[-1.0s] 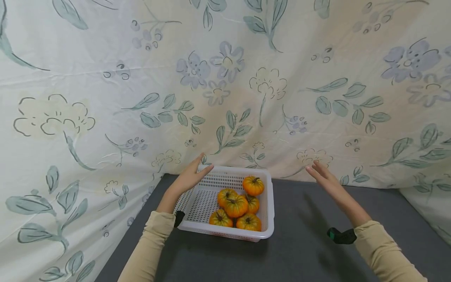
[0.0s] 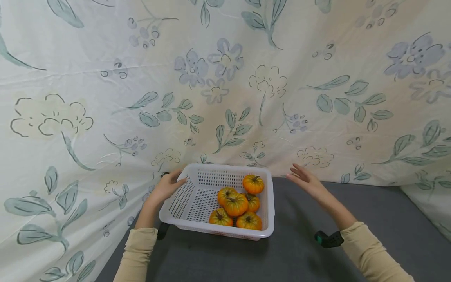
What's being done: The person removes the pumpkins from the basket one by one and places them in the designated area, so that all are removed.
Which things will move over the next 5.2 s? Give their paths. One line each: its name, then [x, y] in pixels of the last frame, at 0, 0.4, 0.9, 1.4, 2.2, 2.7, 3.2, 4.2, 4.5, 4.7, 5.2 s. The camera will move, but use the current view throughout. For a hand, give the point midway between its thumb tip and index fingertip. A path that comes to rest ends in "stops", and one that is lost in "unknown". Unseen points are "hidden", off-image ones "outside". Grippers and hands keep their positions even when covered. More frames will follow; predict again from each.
left hand: [186, 175] [177, 182] [170, 187] [169, 192] [170, 195] stops
right hand: [293, 169] [285, 172] [278, 174] [271, 176] [254, 182] [247, 187] [243, 190] [238, 192] [238, 195] [238, 197] [238, 200]

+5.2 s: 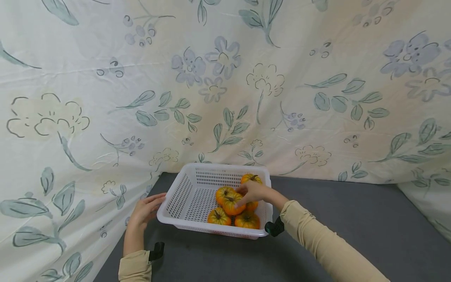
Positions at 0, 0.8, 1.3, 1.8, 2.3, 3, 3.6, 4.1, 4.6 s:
small orange pumpkin: [234, 204] [234, 204] [236, 202] [238, 198] [243, 192] [249, 184] [258, 178] [269, 174] [277, 176]
right hand: [236, 199] [236, 200] [237, 198] [240, 194] [244, 188] [253, 181] [264, 175] [275, 172] [283, 174]

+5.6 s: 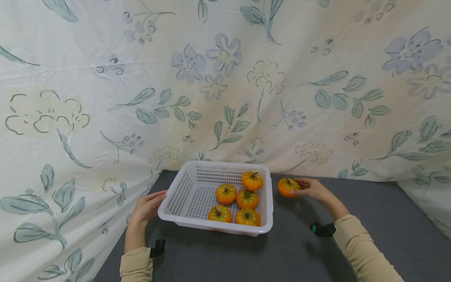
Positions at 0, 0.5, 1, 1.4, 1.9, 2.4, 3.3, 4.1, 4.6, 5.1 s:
right hand: [294, 186] [297, 191] [298, 193] [299, 192] [298, 186] [290, 178] [268, 170] [258, 171] [253, 172] [253, 172]

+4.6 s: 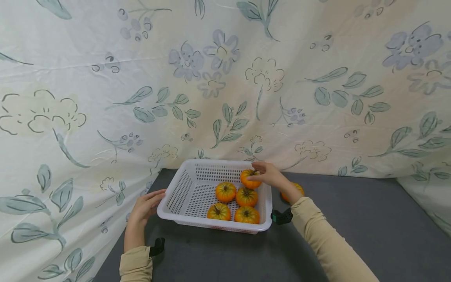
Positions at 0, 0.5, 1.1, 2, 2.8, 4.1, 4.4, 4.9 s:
right hand: [252, 170] [252, 170] [250, 174] [251, 174] [250, 176] [250, 180] [248, 180] [249, 173]

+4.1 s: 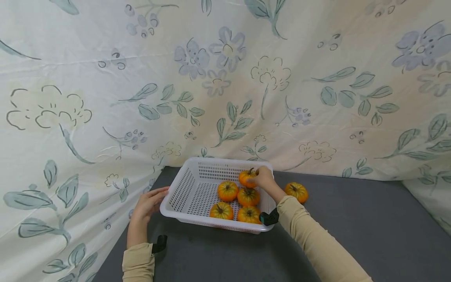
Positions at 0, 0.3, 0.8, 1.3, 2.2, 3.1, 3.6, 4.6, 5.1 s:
small orange pumpkin: [249, 179] [248, 177] [248, 175] [252, 171] [268, 168] [292, 172] [302, 176] [318, 190] [320, 194]
right hand: [253, 180] [251, 179] [253, 173] [257, 168] [275, 166] [300, 170] [310, 174] [327, 189] [328, 194]

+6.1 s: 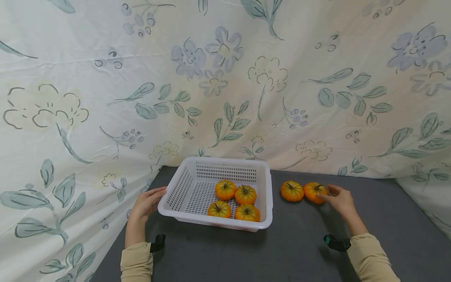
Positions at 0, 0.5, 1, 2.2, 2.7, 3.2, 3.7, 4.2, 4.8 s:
right hand: [327, 190] [323, 180] [311, 169] [281, 160] [271, 157] [261, 159] [253, 166] [246, 177] [246, 186]

